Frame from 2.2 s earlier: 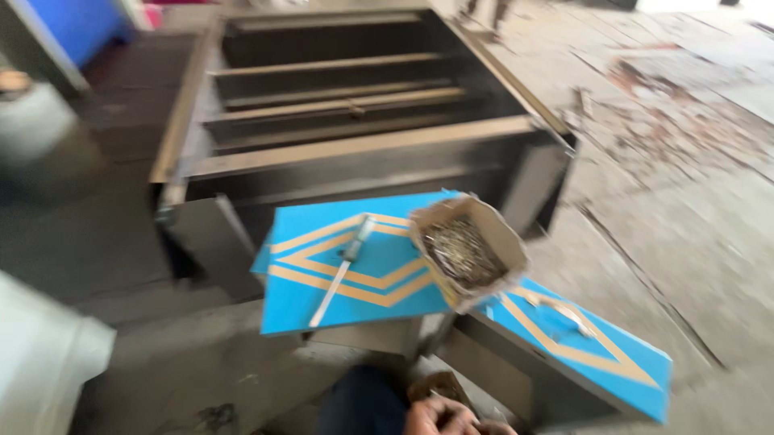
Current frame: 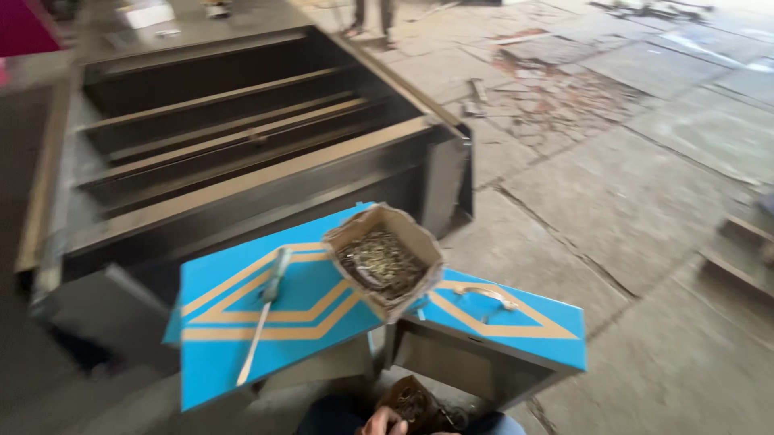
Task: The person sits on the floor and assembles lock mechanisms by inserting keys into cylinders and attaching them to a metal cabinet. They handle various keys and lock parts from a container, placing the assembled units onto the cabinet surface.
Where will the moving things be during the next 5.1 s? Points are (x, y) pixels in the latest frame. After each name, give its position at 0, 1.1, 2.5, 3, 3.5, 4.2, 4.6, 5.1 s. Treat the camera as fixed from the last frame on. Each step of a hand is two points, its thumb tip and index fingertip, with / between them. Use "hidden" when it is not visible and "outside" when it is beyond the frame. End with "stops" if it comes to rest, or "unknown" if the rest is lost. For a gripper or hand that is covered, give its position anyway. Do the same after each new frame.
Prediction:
bunch of long steel keys: hidden (517, 313) (463, 307) (468, 321) (470, 329) (487, 273) (570, 339) (615, 423)
bunch of long steel keys: hidden hidden hidden hidden hidden (424, 339) (456, 308) (455, 317)
left hand: (402, 434)/(392, 426) outside outside unknown
right hand: (435, 432)/(438, 425) (498, 318)/(503, 306) (456, 321)/(471, 317) (473, 337)/(490, 338) (473, 322)/(491, 338) (483, 273)/(489, 295) (574, 333)/(563, 355) (623, 422)/(605, 433)

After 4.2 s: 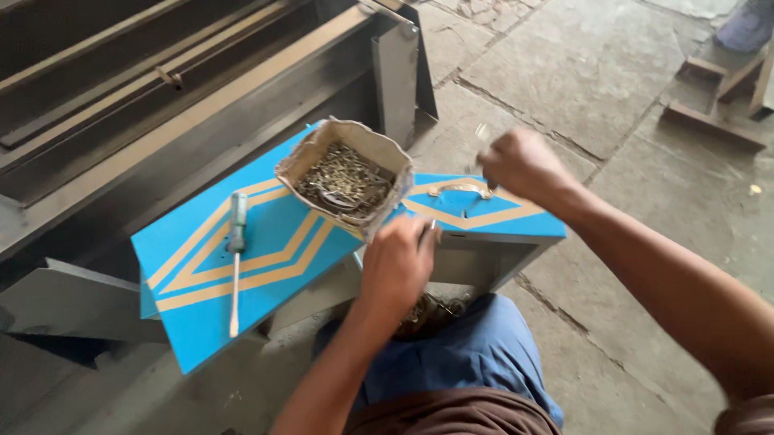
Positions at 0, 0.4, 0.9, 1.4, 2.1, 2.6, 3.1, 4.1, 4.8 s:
bunch of long steel keys: (486, 155) (575, 206) (616, 276) (570, 231) (526, 176) (532, 177) (530, 180) (563, 173) (387, 393)
bunch of long steel keys: (428, 230) (457, 196) (456, 205) (444, 159) (438, 150) (414, 173) (439, 173) (523, 172) (370, 384)
left hand: (438, 229)/(430, 226) (466, 188)/(462, 181) (465, 210)/(474, 207) (462, 214)/(437, 215) (444, 206)/(423, 206) (455, 216)/(453, 219) (464, 224)/(453, 212) (515, 180)/(489, 178) (352, 370)/(372, 370)
right hand: (483, 155)/(490, 177) (581, 200)/(569, 223) (626, 273)/(608, 286) (580, 254)/(564, 238) (524, 188)/(517, 177) (529, 191)/(522, 179) (526, 193)/(521, 181) (548, 178)/(546, 159) (388, 403)/(369, 377)

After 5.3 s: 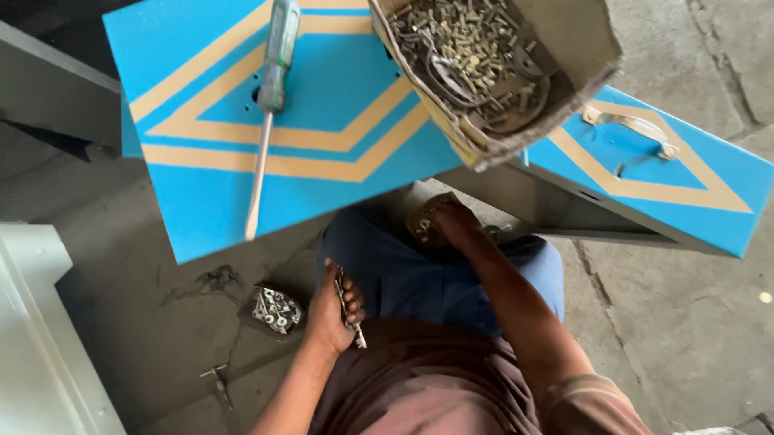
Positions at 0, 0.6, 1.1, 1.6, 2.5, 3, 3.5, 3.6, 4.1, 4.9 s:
bunch of long steel keys: (357, 330) (286, 208) (176, 17) (195, 23) (183, 51) stops
bunch of long steel keys: (342, 290) hidden hidden hidden (154, 85) stops
keys on a wire loop: hidden hidden (566, 275) (674, 173) (635, 173) (620, 181) (607, 178) (612, 177) (608, 187) outside
left hand: (328, 260)/(344, 286) (214, 248)/(216, 255) (197, 13)/(169, 27) (209, 27)/(176, 30) unknown
right hand: (440, 221)/(430, 211) (432, 217)/(427, 209) (570, 295)/(568, 248) (715, 158)/(724, 144) (650, 147)/(686, 179) (656, 148)/(700, 164) (629, 157)/(669, 187) (631, 151)/(654, 194) (640, 158)/(654, 202) outside

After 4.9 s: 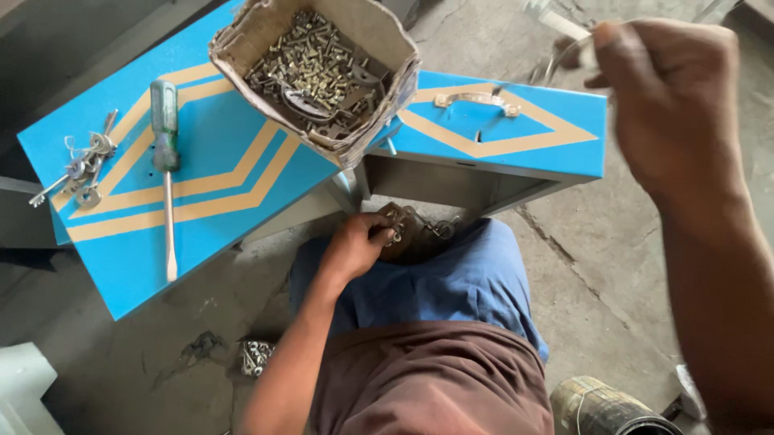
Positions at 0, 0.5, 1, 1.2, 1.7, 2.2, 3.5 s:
keys on a wire loop: (565, 46) (549, 115) hidden hidden hidden hidden hidden
small set of keys on a ring: (394, 230) (504, 189) (533, 103) (503, 116) (487, 127) stops
left hand: (391, 232)/(390, 223) (458, 190)/(458, 174) (493, 109)/(514, 79) (473, 135)/(481, 103) (392, 248)/(391, 239) (401, 229)/(400, 212) (404, 231)/(404, 231)
right hand: (604, 36)/(578, 65) (581, 103)/(574, 108) (579, 66)/(551, 82) (523, 96)/(515, 94) (495, 106)/(492, 107) (501, 115)/(500, 118) (481, 118)/(497, 127)

